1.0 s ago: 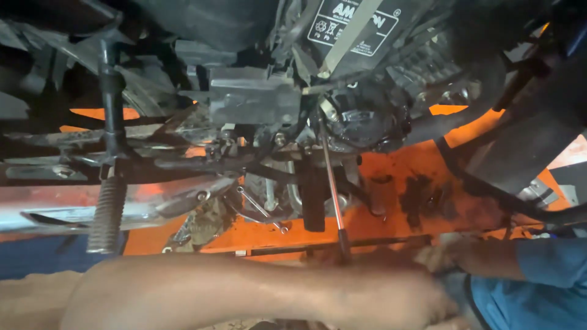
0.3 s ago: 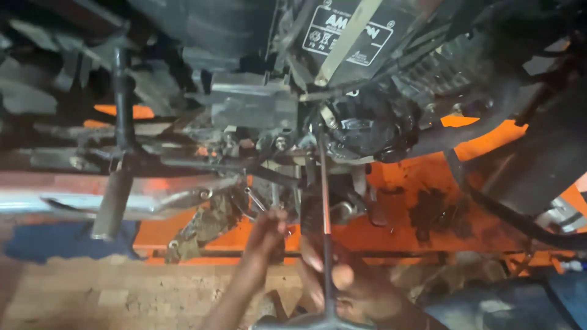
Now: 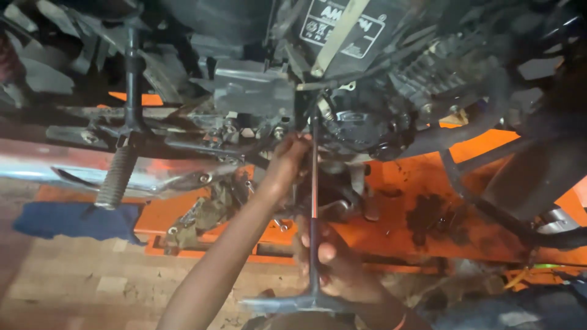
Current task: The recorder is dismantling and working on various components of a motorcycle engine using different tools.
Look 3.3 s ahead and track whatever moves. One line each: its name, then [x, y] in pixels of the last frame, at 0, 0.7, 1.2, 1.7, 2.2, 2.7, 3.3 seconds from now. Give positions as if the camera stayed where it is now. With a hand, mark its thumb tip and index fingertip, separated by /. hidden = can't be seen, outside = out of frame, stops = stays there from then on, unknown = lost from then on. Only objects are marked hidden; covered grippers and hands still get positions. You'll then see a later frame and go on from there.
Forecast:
T-handle socket wrench: [315, 218] [314, 222] [321, 225] [312, 227] [324, 228] [326, 271] [313, 243]
left hand: [309, 137]/[313, 142] [319, 131]/[314, 112] [324, 134]/[313, 108] [324, 133]/[320, 109] [326, 133]/[320, 111] [290, 152]/[290, 153] [285, 242]/[290, 244]
right hand: [326, 248]/[306, 248] [327, 249]/[310, 251] [335, 241]/[308, 244] [328, 256]/[306, 248] [324, 245]/[316, 244] [325, 294]/[325, 290] [310, 258]/[302, 247]

